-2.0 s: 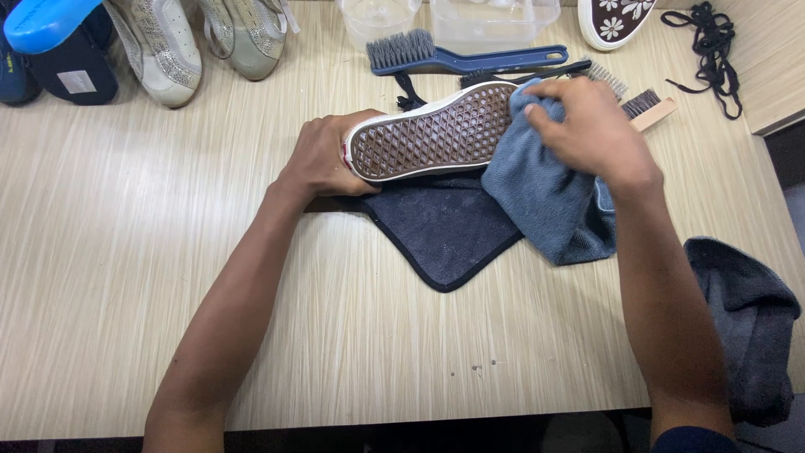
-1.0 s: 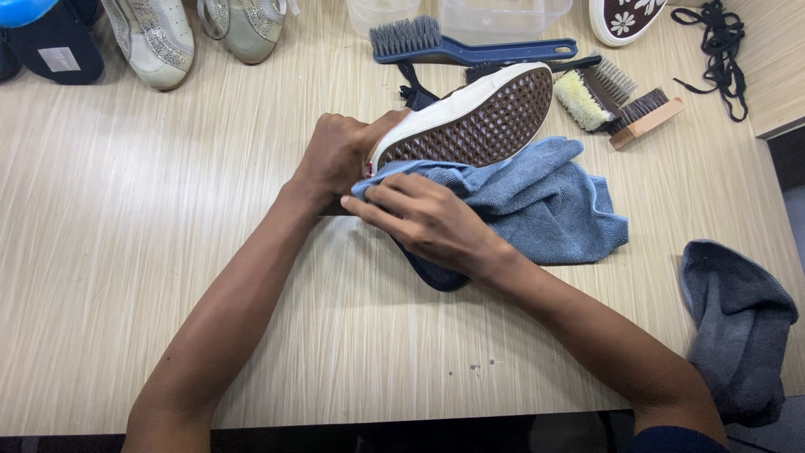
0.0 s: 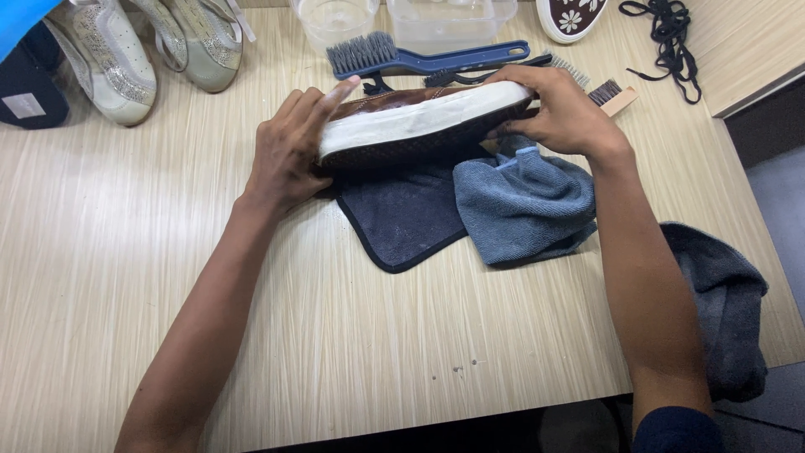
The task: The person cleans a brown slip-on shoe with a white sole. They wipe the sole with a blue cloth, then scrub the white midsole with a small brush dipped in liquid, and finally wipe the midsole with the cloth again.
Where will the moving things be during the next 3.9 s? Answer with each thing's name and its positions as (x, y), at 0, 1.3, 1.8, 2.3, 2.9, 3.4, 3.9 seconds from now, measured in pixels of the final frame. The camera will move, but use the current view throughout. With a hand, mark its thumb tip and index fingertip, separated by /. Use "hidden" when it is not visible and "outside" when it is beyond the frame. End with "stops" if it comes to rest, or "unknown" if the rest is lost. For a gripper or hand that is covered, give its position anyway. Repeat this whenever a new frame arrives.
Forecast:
brown slip-on shoe with white sole: (424, 125) (406, 110) (410, 89) (399, 103) (397, 114) (384, 110) (384, 112)
blue microfiber cloth: (522, 205) (462, 133) (439, 126) (431, 151) (416, 149) (467, 132) (429, 176)
left hand: (334, 164)/(348, 79) (379, 161)/(359, 125) (367, 165)/(356, 128) (361, 169)/(345, 101) (333, 108)/(353, 125) (279, 92)/(338, 115) (293, 99)/(340, 95)
right hand: (487, 136)/(480, 93) (470, 70)/(483, 42) (372, 150)/(356, 131) (440, 118)/(453, 122) (394, 187)/(376, 174) (503, 105)/(510, 114) (421, 130)/(427, 130)

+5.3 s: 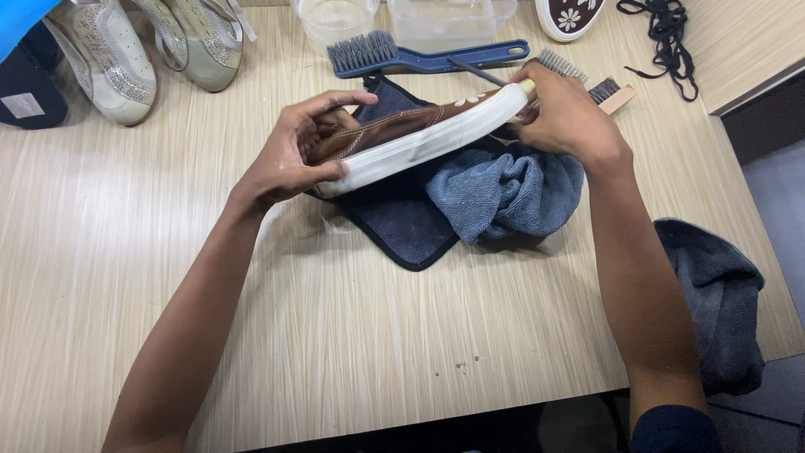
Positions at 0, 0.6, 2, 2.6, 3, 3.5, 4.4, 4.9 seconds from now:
brown slip-on shoe with white sole: (421, 136) (430, 119) (401, 127) (433, 107) (424, 102) (412, 98) (395, 109) (394, 108)
dark block brush with pale yellow bristles: (541, 95) (541, 95) (541, 95) (524, 95) (546, 31) outside outside outside
thin black detail brush: (488, 78) hidden (492, 112) stops
left hand: (354, 170)/(372, 103) (410, 159)/(375, 148) (369, 156)/(387, 116) (397, 164)/(390, 87) (401, 150)/(368, 83) (393, 142)/(362, 86) (389, 139)/(361, 86) (387, 138)/(363, 87)
right hand: (513, 128)/(510, 89) (464, 72)/(443, 86) (549, 168)/(536, 129) (521, 124)/(544, 82) (531, 63)/(542, 32) outside (340, 6)/outside (339, 1)/outside

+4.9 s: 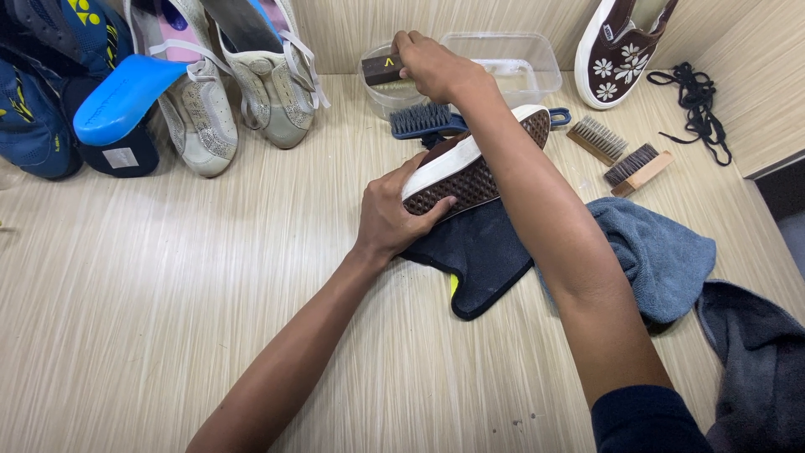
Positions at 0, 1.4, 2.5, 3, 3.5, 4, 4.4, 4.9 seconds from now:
brown slip-on shoe with white sole: (460, 171) (474, 177) (474, 187) (501, 178) (500, 181) (492, 191) (499, 187) (508, 182)
dark block brush with pale yellow bristles: (387, 69) (534, 117) (528, 167) (583, 149) (569, 161) (535, 185) (557, 170) (578, 158)
left hand: (454, 197)/(432, 152) (456, 213)/(442, 158) (467, 221)/(441, 211) (475, 224)/(448, 216) (470, 228)/(446, 217) (476, 240)/(457, 217) (471, 241)/(456, 217) (474, 229)/(455, 218)
right hand: (404, 73)/(397, 59) (540, 140)/(519, 104) (483, 181)/(515, 160) (549, 153)/(569, 141) (539, 173)/(561, 157) (496, 206)/(522, 186) (519, 183)/(550, 171) (548, 167)/(567, 156)

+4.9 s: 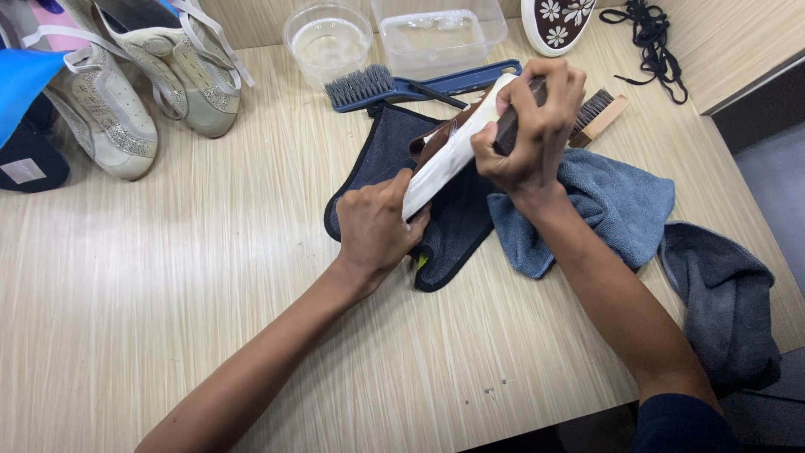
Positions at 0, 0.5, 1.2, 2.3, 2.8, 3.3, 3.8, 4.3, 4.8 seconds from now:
brown slip-on shoe with white sole: (455, 148) (454, 138) (445, 150) (440, 162) (436, 143) (435, 151) (420, 156) (468, 137) (468, 143)
dark block brush with pale yellow bristles: (518, 116) (507, 124) (467, 158) (474, 151) (492, 123) (480, 140) (452, 148) (519, 94) (520, 115)
left hand: (426, 202)/(404, 193) (417, 204)/(419, 141) (417, 214)/(422, 161) (416, 222)/(423, 163) (401, 211)/(390, 171) (405, 219)/(402, 168) (395, 215)/(387, 182) (438, 189)/(475, 120) (431, 191)/(487, 118)
right hand: (489, 128)/(509, 113) (476, 133)/(498, 114) (429, 175)/(452, 153) (442, 163)/(455, 139) (463, 129)/(481, 117) (448, 159)/(464, 130) (418, 171)/(436, 146) (489, 104)/(505, 88) (491, 126)/(497, 111)

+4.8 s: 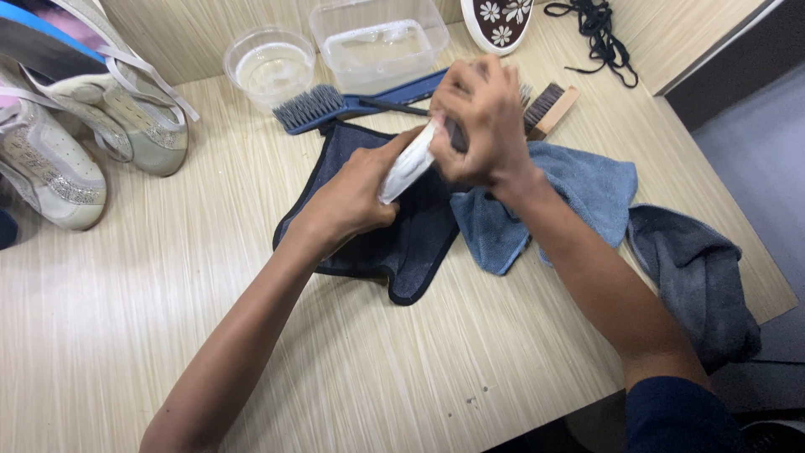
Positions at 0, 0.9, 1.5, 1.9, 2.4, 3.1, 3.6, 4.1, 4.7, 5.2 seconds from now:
brown slip-on shoe with white sole: (418, 154) (437, 161) (425, 148) (419, 145) (396, 150) (376, 205) (376, 197) (377, 198) (357, 173) (366, 154)
dark block brush with pale yellow bristles: (463, 121) (474, 83) (475, 99) (476, 96) (409, 125) (422, 120) (397, 204) (386, 204) (387, 163) (452, 130)
dark navy cloth with black trim: (396, 226) (396, 226) (396, 226) (396, 226) (396, 226) (396, 226) (396, 226) (396, 226) (396, 226) (388, 201)
left hand: (387, 206)/(433, 127) (388, 212)/(441, 131) (380, 212)/(430, 135) (379, 210)/(420, 136) (398, 203)/(393, 155) (393, 154)/(401, 133) (405, 176)/(406, 162) (395, 177)/(396, 170) (379, 161)/(392, 140) (353, 140)/(370, 120)
right hand: (435, 135)/(441, 119) (443, 96)/(460, 91) (450, 103)/(458, 100) (454, 97)/(455, 97) (381, 144)/(391, 133) (389, 140)/(407, 123) (371, 229)/(380, 204) (359, 227)/(367, 194) (363, 180)/(379, 159) (454, 120)/(447, 130)

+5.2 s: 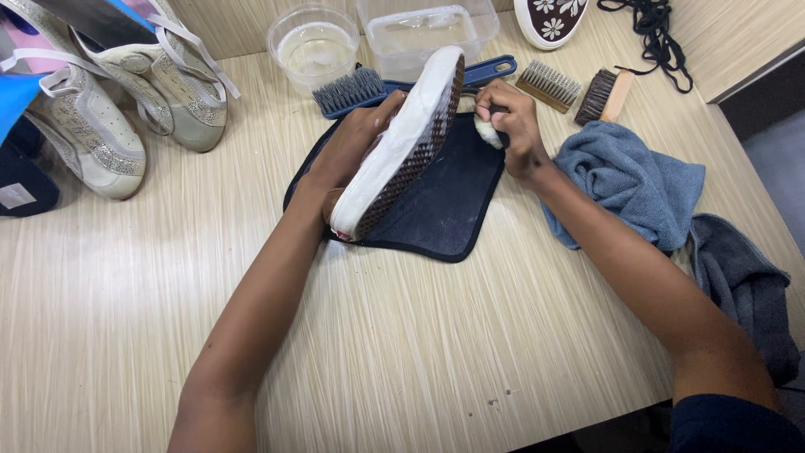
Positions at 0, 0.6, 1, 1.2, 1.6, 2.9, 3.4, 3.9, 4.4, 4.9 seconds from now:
brown slip-on shoe with white sole: (400, 145) (380, 156) (374, 149) (376, 149) (381, 157) (382, 162) (406, 128) (401, 132) (390, 153) (401, 149)
dark block brush with pale yellow bristles: (493, 126) (408, 148) (399, 153) (404, 153) (404, 147) (408, 139) (387, 206) (389, 206) (412, 170) (453, 8)
dark navy cloth with black trim: (421, 195) (402, 193) stops
left hand: (388, 129)/(409, 110) (405, 118)/(413, 64) (410, 99)/(409, 54) (417, 109)/(432, 47) (424, 110)/(429, 56) (419, 115)/(425, 65) (401, 115)/(418, 61) (408, 113)/(420, 59) (410, 113)/(421, 64) (410, 114)/(424, 69)
right hand: (497, 116)/(487, 126) (384, 167)/(390, 135) (363, 183)/(382, 112) (375, 189)/(383, 128) (373, 182)/(384, 131) (381, 167)/(396, 153) (371, 228)/(369, 209) (365, 238)/(369, 218) (384, 192)/(395, 170) outside/(455, 1)

